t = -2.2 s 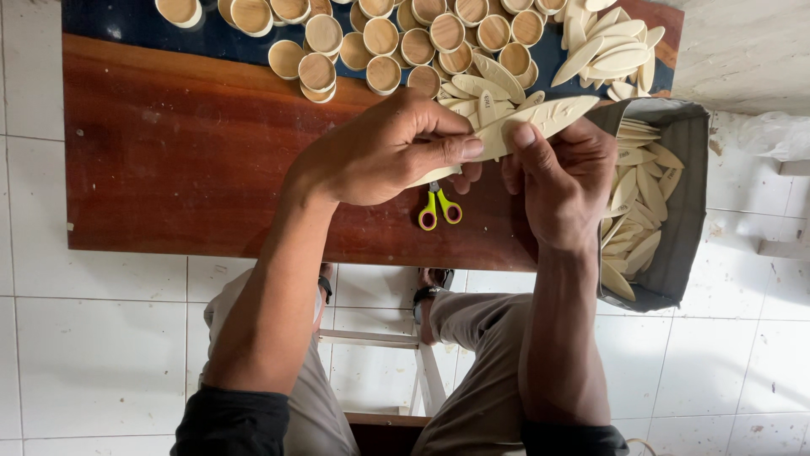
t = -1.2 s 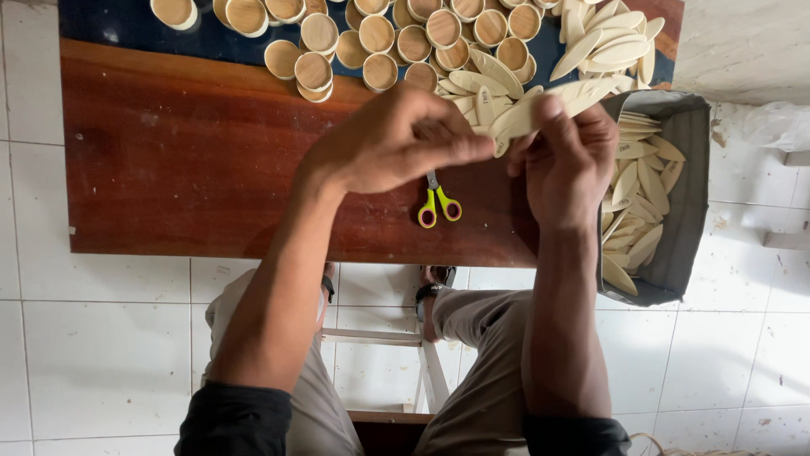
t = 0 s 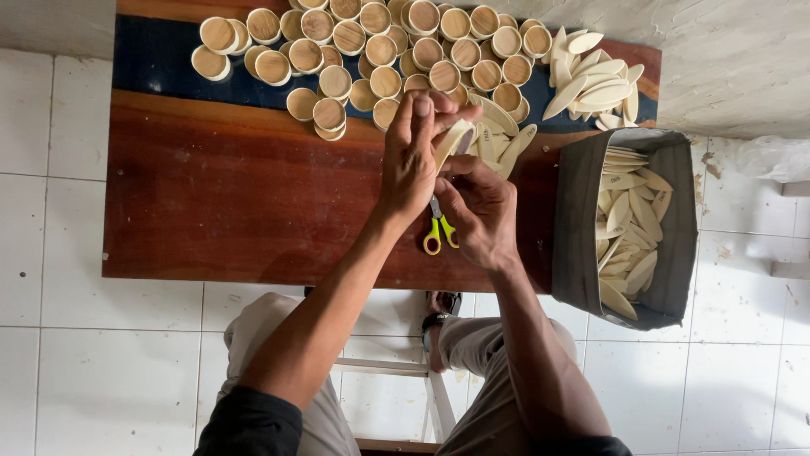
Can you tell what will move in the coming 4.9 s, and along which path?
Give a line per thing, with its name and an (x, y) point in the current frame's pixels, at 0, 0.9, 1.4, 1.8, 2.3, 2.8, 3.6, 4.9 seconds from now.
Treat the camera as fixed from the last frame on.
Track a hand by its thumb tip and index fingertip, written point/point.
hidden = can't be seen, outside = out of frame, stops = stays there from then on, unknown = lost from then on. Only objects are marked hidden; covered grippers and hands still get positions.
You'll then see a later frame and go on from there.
yellow-handled scissors: (438, 222) (438, 222) (438, 222) (438, 222) (439, 219) (450, 221) (466, 180) (454, 180)
roll of masking tape: (453, 146) (468, 134) (465, 149) (441, 156) (419, 152) (411, 135) (438, 149) (441, 149)
left hand: (418, 98)/(447, 103) (469, 151)/(486, 146) (481, 160)/(499, 156) (455, 133)/(466, 131) (430, 126)/(435, 123) (412, 122)/(420, 120) (441, 139)/(451, 147) (445, 140)/(453, 155)
right hand: (437, 183)/(434, 177) (487, 138)/(491, 143) (499, 147)/(500, 154) (446, 222)/(452, 207) (435, 244)/(451, 213) (453, 248)/(446, 229) (450, 211)/(463, 183) (438, 212)/(452, 192)

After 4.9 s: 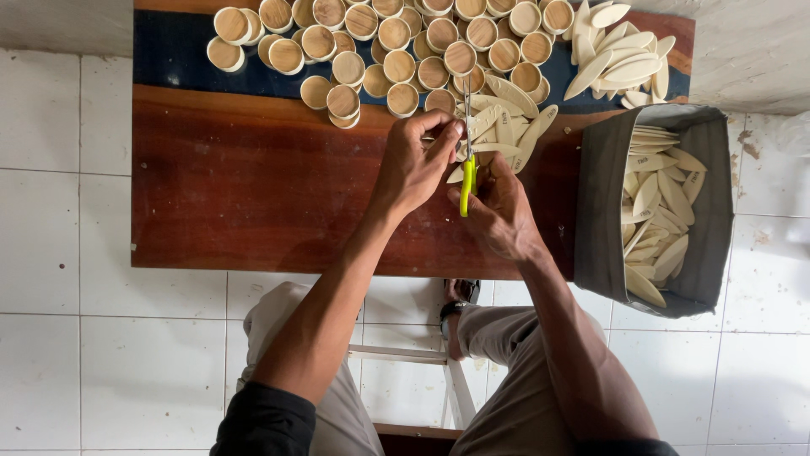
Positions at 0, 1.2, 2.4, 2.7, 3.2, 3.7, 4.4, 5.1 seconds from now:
yellow-handled scissors: (470, 165) (540, 162) (530, 173) (532, 180) stops
roll of masking tape: (456, 133) (457, 133) (452, 126) (449, 128) (451, 123) (456, 129) (458, 96) (483, 117)
short surfboard-shaped wooden piece: hidden hidden hidden hidden hidden (705, 112) (483, 136) (493, 172)
left hand: (460, 124)/(468, 139) (455, 126)/(471, 116) (464, 137)/(458, 88) (457, 133)/(456, 94) (458, 129)/(456, 82) (465, 128)/(454, 101) (470, 122)/(473, 139) (481, 158)/(477, 171)
right hand: (454, 198)/(468, 178) (526, 177)/(547, 172) (512, 185)/(541, 176) (582, 139)/(582, 142) (635, 180)/(641, 161) (709, 104)/(702, 117) (526, 126)/(523, 114) (498, 132)/(498, 101)

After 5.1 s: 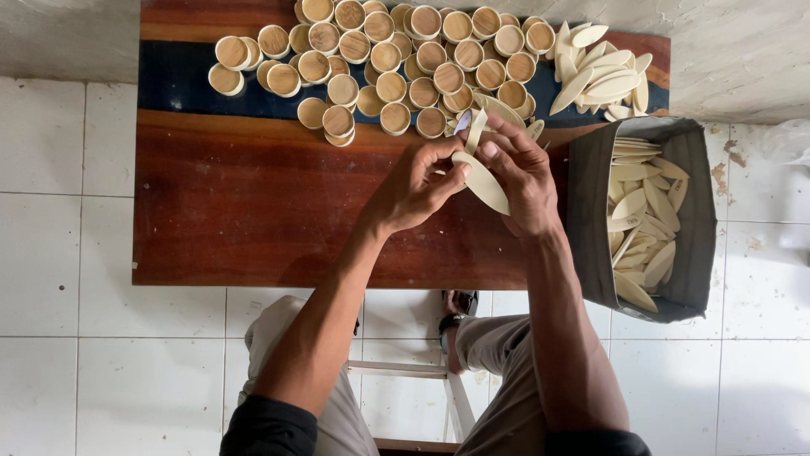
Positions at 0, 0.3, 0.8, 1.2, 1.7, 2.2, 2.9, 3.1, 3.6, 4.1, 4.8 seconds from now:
roll of masking tape: (471, 132) (478, 136) (482, 161) (485, 159) (503, 165) (464, 171) (460, 177) (462, 172) (469, 169) stops
short surfboard-shaped wooden piece: (482, 182) (484, 188) (441, 162) (451, 158) (442, 129) (447, 132) (453, 130) (456, 133) (459, 134) stops
left hand: (470, 170)/(466, 182) (470, 171)/(468, 185) (450, 140)/(453, 132) (469, 163)/(472, 140) (439, 133)/(439, 112) (444, 132)/(455, 113) (451, 132)/(463, 114) (457, 134)/(470, 116) stops
right hand: (486, 146)/(484, 116) (499, 136)/(494, 131) (490, 139)/(487, 138) (475, 146)/(488, 139) (505, 133)/(506, 140) (468, 145)/(462, 151) (468, 144)/(465, 147) (467, 140)/(464, 143) (472, 143)/(466, 146) (472, 138)/(467, 141) (473, 136)/(468, 141)

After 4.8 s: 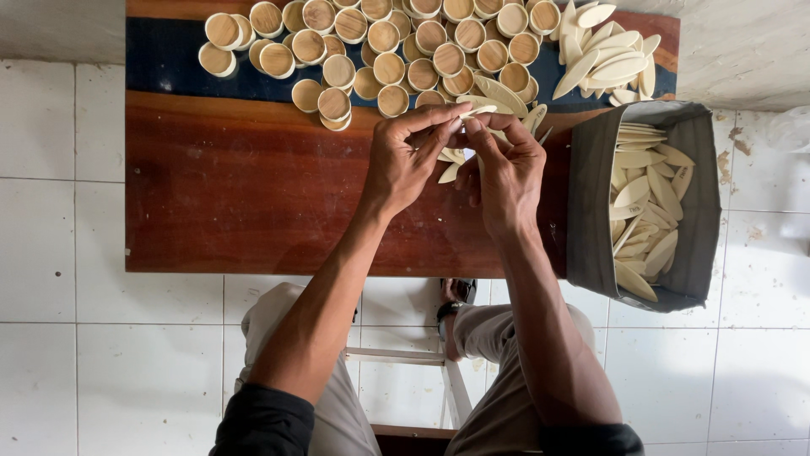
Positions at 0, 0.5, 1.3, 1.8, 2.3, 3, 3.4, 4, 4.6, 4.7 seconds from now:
roll of masking tape: (471, 152) (473, 153) (472, 151) hidden hidden (466, 161) (460, 155) (462, 160) (448, 148) (456, 154)
short surfboard-shaped wooden piece: (464, 115) (468, 115) (471, 115) (477, 114) (480, 113) (487, 112) (473, 109) (471, 109) (451, 114) (454, 119)
left hand: (459, 121)/(473, 104) (459, 124)/(472, 107) (462, 126)/(472, 107) (465, 127)/(476, 106) (467, 128)/(475, 103) (464, 126)/(472, 106) (453, 123)/(460, 103) (451, 123)/(461, 106) (424, 111)/(429, 95) (431, 113)/(436, 101)
right hand: (473, 120)/(467, 125) (473, 121)/(468, 126) (473, 123)/(471, 129) (474, 123)/(473, 129) (475, 125)/(473, 130) (472, 125)/(470, 134) (463, 128)/(455, 128) (464, 131)/(462, 125) (461, 140)/(455, 179) (460, 139)/(468, 181)

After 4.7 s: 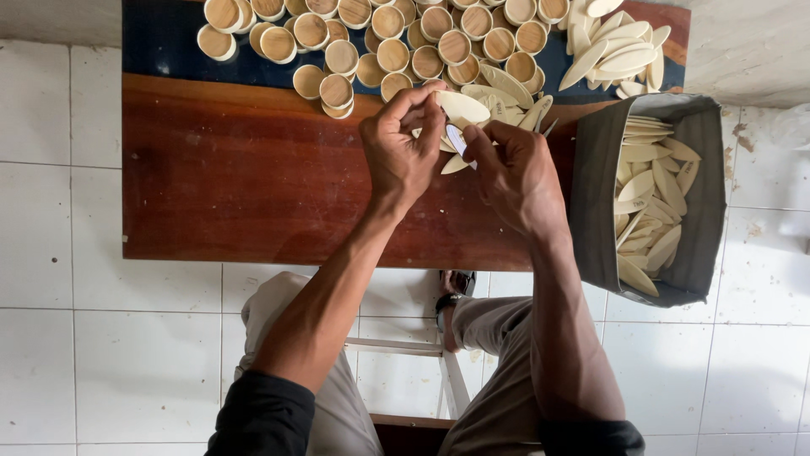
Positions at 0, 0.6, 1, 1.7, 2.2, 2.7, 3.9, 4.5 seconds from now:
roll of masking tape: (461, 143) (462, 145) (456, 149) (460, 159) (446, 147) (449, 156) (430, 187) (445, 191)
short surfboard-shaped wooden piece: (459, 106) (466, 112) (466, 115) (476, 107) (472, 112) (480, 102) (476, 121) (484, 115)
left hand: (435, 100)/(442, 87) (442, 98)/(448, 86) (451, 100)/(459, 86) (468, 116)/(474, 105) (459, 112)/(460, 110) (475, 126)/(443, 106) (475, 135)/(464, 167) (492, 127)/(481, 158)
right hand: (465, 128)/(472, 171) (463, 134)/(480, 107) (459, 125)/(465, 124) (476, 118)/(461, 119) (469, 124)/(481, 91) (491, 111)/(493, 109) (473, 131)/(471, 123) (492, 108)/(480, 114)

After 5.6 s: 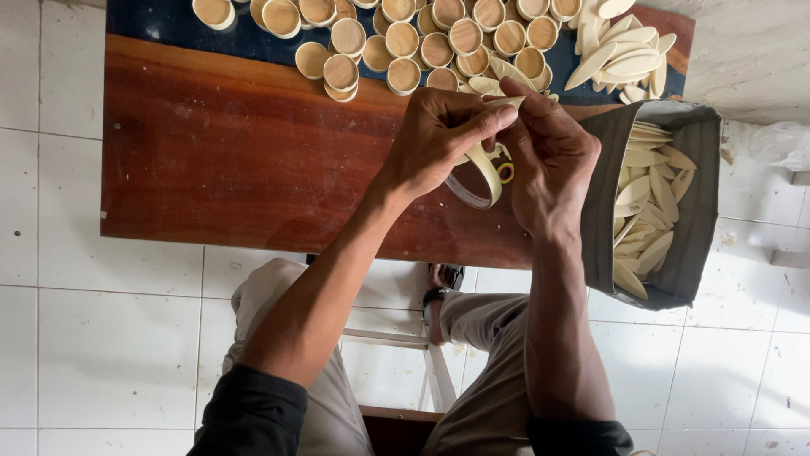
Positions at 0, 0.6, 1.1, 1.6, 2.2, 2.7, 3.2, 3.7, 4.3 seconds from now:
right hand: (502, 112)/(503, 82) (500, 113)/(503, 85) (502, 112)/(506, 82) (508, 109)/(506, 84) (505, 108)/(506, 82) (505, 109)/(509, 80) (505, 110)/(508, 82) (523, 115)/(508, 85) (526, 106)/(510, 97)

